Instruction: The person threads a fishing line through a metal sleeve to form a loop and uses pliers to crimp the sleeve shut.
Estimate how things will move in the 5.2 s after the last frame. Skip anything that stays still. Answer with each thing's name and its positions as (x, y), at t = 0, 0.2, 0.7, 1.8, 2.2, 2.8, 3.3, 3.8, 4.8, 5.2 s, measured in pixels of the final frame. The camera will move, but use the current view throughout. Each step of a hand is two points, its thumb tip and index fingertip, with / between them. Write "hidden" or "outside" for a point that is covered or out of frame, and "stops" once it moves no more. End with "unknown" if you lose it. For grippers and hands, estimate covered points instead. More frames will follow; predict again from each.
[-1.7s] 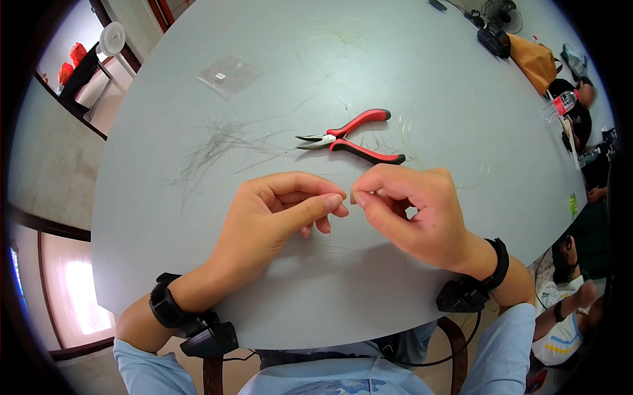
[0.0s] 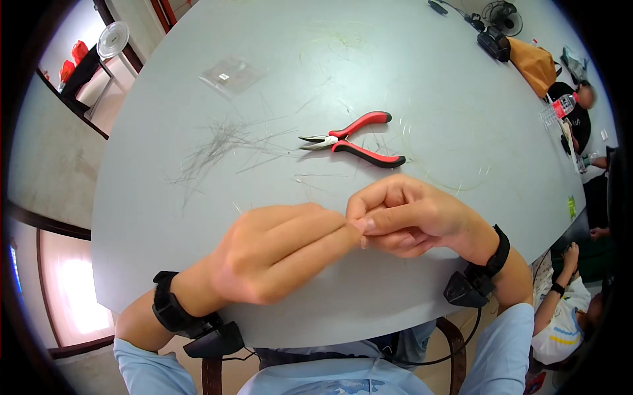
red and black bent-nose pliers: (346, 140) (346, 140) (348, 138) (366, 159) (368, 162) (367, 159) (361, 155) (385, 121) (348, 126) (350, 129)
thin metal sleeve: (358, 227) (349, 211) (329, 187) (318, 172) (321, 180) (314, 183) (313, 187) (318, 193) (322, 190) (324, 195)
left hand: (336, 236)/(352, 226) (329, 220)/(335, 211) (319, 190)/(318, 199) (313, 179)/(316, 188) (315, 184)/(317, 197) (306, 181)/(311, 195) (303, 185)/(304, 200) (309, 192)/(311, 206) (315, 190)/(316, 206) (316, 189)/(314, 208)
right hand: (361, 223)/(363, 246) (362, 195)/(359, 210) (363, 155)/(363, 140) (375, 170)/(400, 168) (372, 170)/(390, 170) (372, 164)/(389, 173) (366, 161)/(388, 176) (389, 124)/(405, 151) (355, 139)/(368, 136) (347, 184)/(338, 166)

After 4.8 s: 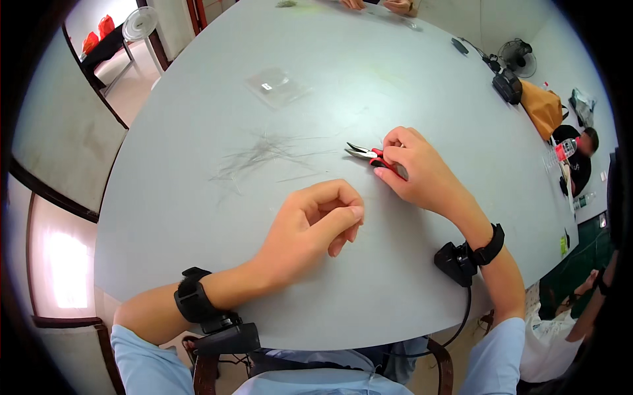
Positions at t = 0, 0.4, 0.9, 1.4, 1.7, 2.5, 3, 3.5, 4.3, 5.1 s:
left hand: (357, 209)/(355, 224) (357, 209)/(353, 225) (366, 214)/(359, 231) (364, 212)/(359, 229) (344, 191)/(346, 210) (357, 216)/(356, 216) (353, 224)/(354, 219) (353, 224)/(355, 223) (351, 221)/(354, 218) (352, 221)/(355, 216)
right hand: (383, 168)/(394, 167) (378, 207)/(376, 192) (384, 214)/(384, 217) (400, 182)/(404, 183) (415, 113)/(418, 121) (459, 164)/(459, 154) (456, 173)/(457, 172) (452, 161)/(453, 159) (451, 161)/(452, 157) (440, 166)/(440, 161)

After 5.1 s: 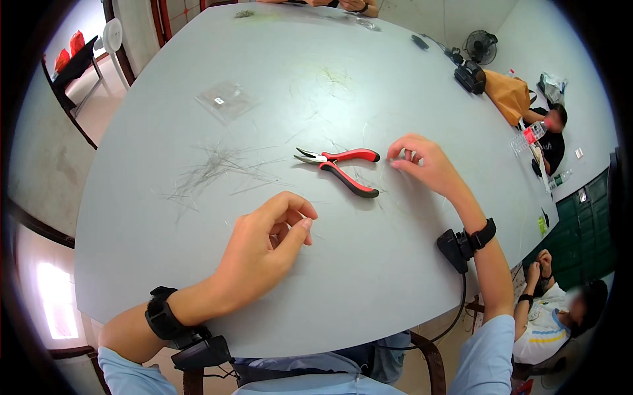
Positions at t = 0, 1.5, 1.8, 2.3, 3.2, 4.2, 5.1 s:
thin clear fishing line: hidden (386, 181) (391, 174) (400, 170) (310, 211) (318, 235) (319, 235)
right hand: (397, 162)/(397, 157) (395, 178)/(397, 174) (399, 176)/(401, 173) (409, 169)/(407, 170) (324, 220)/(324, 216) (332, 251)/(334, 249) (332, 238)/(336, 237)

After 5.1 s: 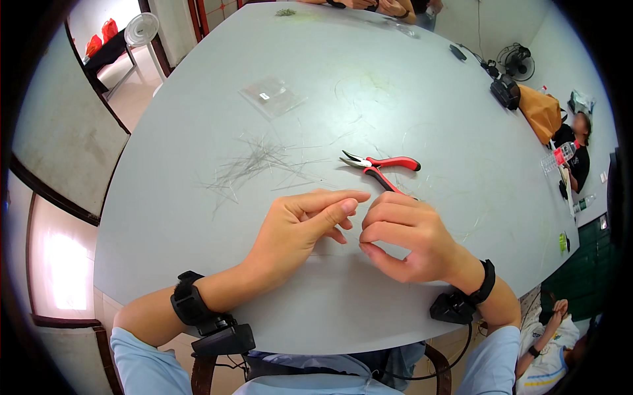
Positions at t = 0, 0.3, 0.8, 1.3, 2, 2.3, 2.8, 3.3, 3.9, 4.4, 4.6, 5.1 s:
thin clear fishing line: (359, 238) (355, 235) (358, 223) (359, 234) (363, 238) (364, 245) (365, 232) (363, 237) (362, 237) (373, 224) (399, 183) (428, 153)
left hand: (350, 202)/(362, 196) (344, 194)/(359, 197) (342, 193)/(358, 195) (370, 240)/(374, 253) (354, 215)/(366, 210) (358, 219)/(367, 218) (366, 243)/(369, 246) (370, 249)/(370, 260) (371, 247)/(372, 259) (366, 232)/(368, 246) (358, 217)/(364, 234) (342, 213)/(348, 222)
right hand: (371, 242)/(375, 241) (366, 243)/(371, 242) (370, 226)/(369, 237) (368, 229)/(357, 225) (370, 251)/(376, 254) (369, 255)/(375, 257) (375, 225)/(366, 226) (373, 230)/(363, 231) (373, 230)/(363, 233) (391, 197)/(383, 214) (412, 176)/(410, 197) (436, 149)/(442, 167)

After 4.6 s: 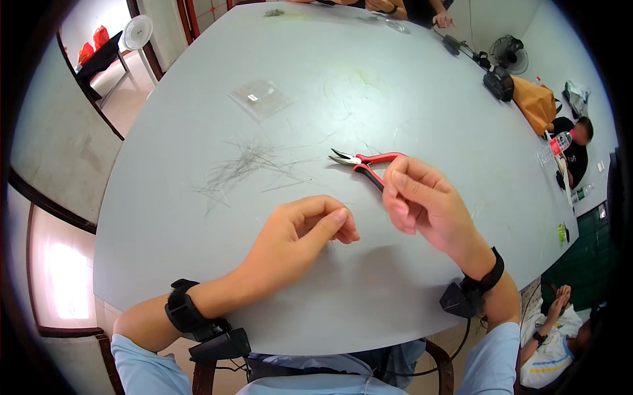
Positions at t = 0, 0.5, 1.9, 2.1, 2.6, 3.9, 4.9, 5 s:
thin clear fishing line: (388, 180) (418, 147) hidden hidden (347, 225) (353, 225) (418, 147) (417, 148)
left hand: (347, 216)/(354, 232) (331, 212)/(338, 221) (322, 218)/(329, 226) (329, 223)/(335, 228) (329, 230)/(338, 228) (330, 233)/(346, 227) (328, 242)/(330, 236) (328, 239)/(332, 233)
right hand: (400, 172)/(399, 194) (426, 143)/(433, 161) (413, 147)/(413, 125) (361, 215)/(354, 201) (357, 225)/(355, 230) (363, 223)/(360, 236) (426, 143)/(423, 152) (424, 145)/(421, 153)

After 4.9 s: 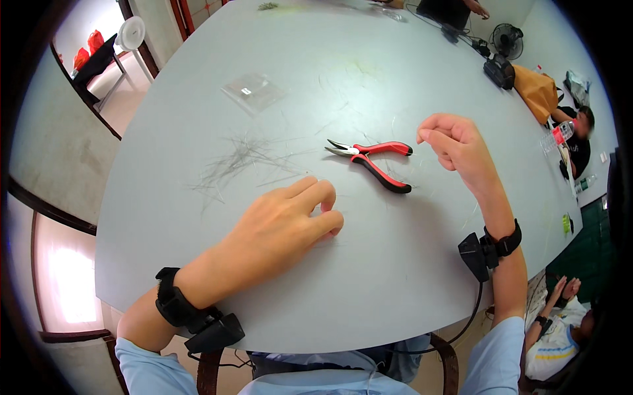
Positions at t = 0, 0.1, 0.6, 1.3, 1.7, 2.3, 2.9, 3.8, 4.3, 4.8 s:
thin clear fishing line: (417, 136) (416, 137) (380, 160) (346, 199) (350, 200) (351, 199) (353, 199) (350, 203) (348, 205) (345, 216)
thin metal sleeve: hidden hidden (315, 171) (341, 201) (341, 203) (341, 202) (343, 204) (343, 207) (343, 208) (342, 218)
left hand: (326, 236)/(327, 231) (326, 233)/(329, 227) (309, 169)/(313, 175) (330, 201)/(335, 200) (332, 200)/(337, 205) (333, 201)/(339, 202) (333, 205)/(339, 205) (335, 206)/(337, 206) (334, 212)/(335, 208) (334, 221)/(334, 217)
right hand: (425, 132)/(422, 141) (423, 133)/(421, 142) (389, 162)/(386, 170) (360, 201)/(355, 207) (362, 201)/(357, 207) (363, 199)/(357, 208) (363, 200)/(359, 208) (362, 201)/(356, 210) (362, 206)/(355, 209) (358, 216)/(357, 218)

